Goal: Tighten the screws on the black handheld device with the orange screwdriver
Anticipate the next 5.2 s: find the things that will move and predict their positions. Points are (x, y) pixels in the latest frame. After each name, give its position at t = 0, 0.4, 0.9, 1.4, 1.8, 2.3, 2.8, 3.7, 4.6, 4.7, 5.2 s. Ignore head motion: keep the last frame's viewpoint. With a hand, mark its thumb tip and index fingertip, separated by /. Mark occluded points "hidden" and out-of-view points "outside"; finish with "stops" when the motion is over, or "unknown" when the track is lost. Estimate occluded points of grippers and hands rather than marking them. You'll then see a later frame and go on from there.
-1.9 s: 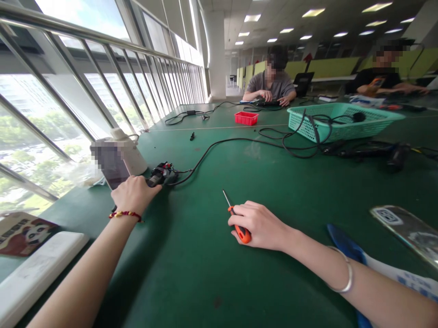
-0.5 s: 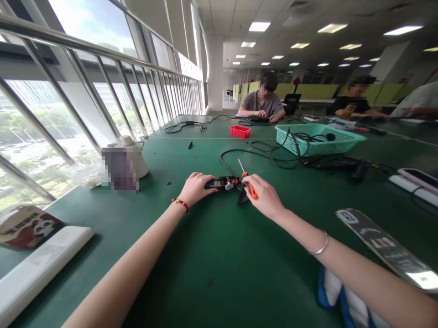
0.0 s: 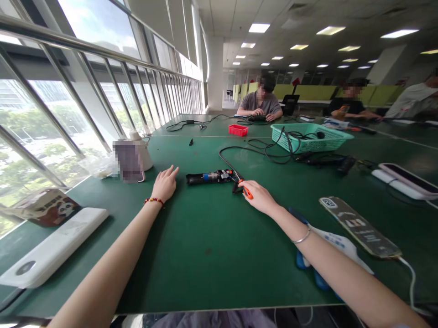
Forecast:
orange screwdriver: (244, 189) (246, 189) (241, 194) (240, 200) (236, 214) (234, 210) (235, 211) (236, 211) (236, 187) (236, 187) hidden
left hand: (172, 179)/(176, 169) (168, 184)/(174, 183) (176, 194)/(181, 197) (206, 203)/(209, 206) (219, 205)/(218, 210) (219, 203)/(220, 204) (226, 208)/(224, 209) (225, 209)/(225, 210) (220, 213)/(226, 209) (218, 212)/(226, 210) (213, 210)/(224, 214)
right hand: (246, 194)/(238, 188) (246, 195)/(239, 189) (241, 199)/(236, 194) (234, 201)/(235, 201) (229, 209)/(225, 209) (230, 204)/(224, 204) (229, 206)/(228, 208) (230, 207)/(228, 209) (229, 188)/(229, 180) (229, 189)/(228, 180) unknown

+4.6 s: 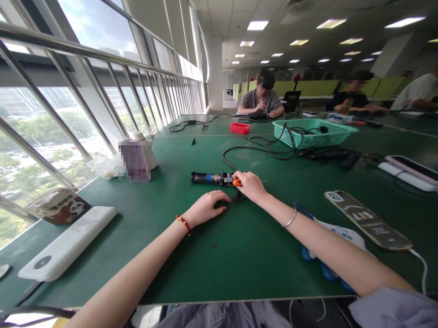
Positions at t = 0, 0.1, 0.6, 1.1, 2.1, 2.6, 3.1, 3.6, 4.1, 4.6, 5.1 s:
orange screwdriver: (240, 183) (240, 183) hidden hidden (242, 182) (241, 183) (241, 183) (240, 183) (240, 184) (267, 174) (260, 176)
small metal plate: hidden hidden hidden hidden (228, 179) (229, 180) (228, 179) (228, 181) (228, 182) (236, 188) (236, 188)
left hand: (225, 208)/(231, 204) (223, 207)/(231, 205) (218, 205)/(229, 209) (226, 205)/(227, 207) (224, 177)/(226, 177) (224, 178)/(227, 178) (224, 182)/(224, 172) (226, 188)/(223, 175) stops

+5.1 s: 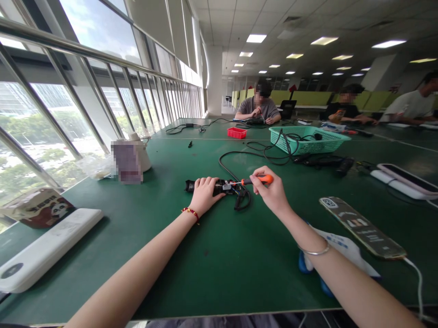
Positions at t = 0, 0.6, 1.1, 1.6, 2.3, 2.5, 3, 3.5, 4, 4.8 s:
right hand: (251, 177)/(254, 180) (248, 179)/(251, 181) (249, 178)/(253, 181) (254, 178)/(257, 180) (259, 181)/(263, 170) (256, 183)/(259, 174) (257, 186)/(260, 169) (255, 183)/(259, 172) stops

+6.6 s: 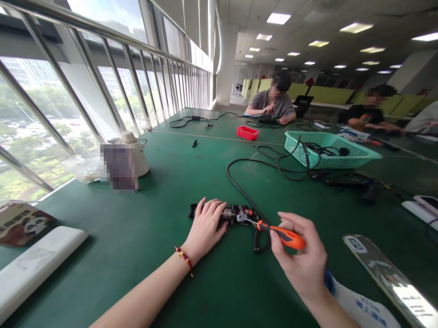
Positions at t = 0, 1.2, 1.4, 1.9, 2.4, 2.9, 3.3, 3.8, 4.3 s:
orange screwdriver: (275, 231) (280, 223) (280, 221) (281, 223) (276, 224) (271, 228) (271, 227) (270, 232) (271, 231)
right hand: (273, 231)/(280, 216) (284, 224)/(286, 210) (281, 221)/(284, 213) (284, 219)/(284, 219) (280, 219)/(284, 217) (272, 232)/(283, 214) stops

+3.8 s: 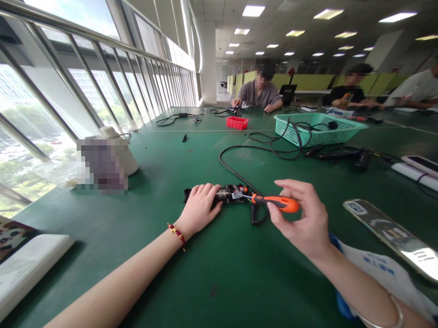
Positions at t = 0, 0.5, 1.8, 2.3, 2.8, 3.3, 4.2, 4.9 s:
right hand: (271, 205)/(274, 188) (272, 204)/(277, 186) (272, 206)/(278, 186) (269, 207)/(271, 197) (270, 208)/(277, 189) (267, 208)/(272, 195) (270, 208)/(277, 186) (268, 208)/(271, 191)

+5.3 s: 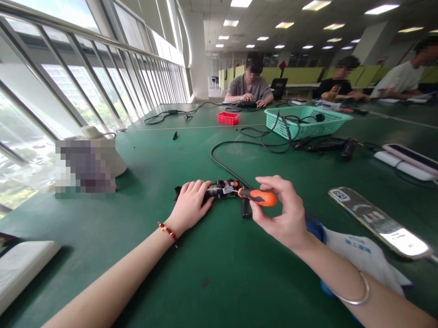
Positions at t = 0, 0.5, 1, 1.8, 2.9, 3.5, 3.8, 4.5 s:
orange screwdriver: (253, 195) (251, 196) (255, 205) (263, 197) (262, 187) (262, 190) stops
right hand: (253, 203)/(256, 183) (252, 205)/(252, 191) (252, 202)/(253, 207) (265, 192)/(264, 201) (263, 189)/(269, 174) (262, 190)/(264, 179) (262, 187)/(266, 180) (261, 190)/(268, 173)

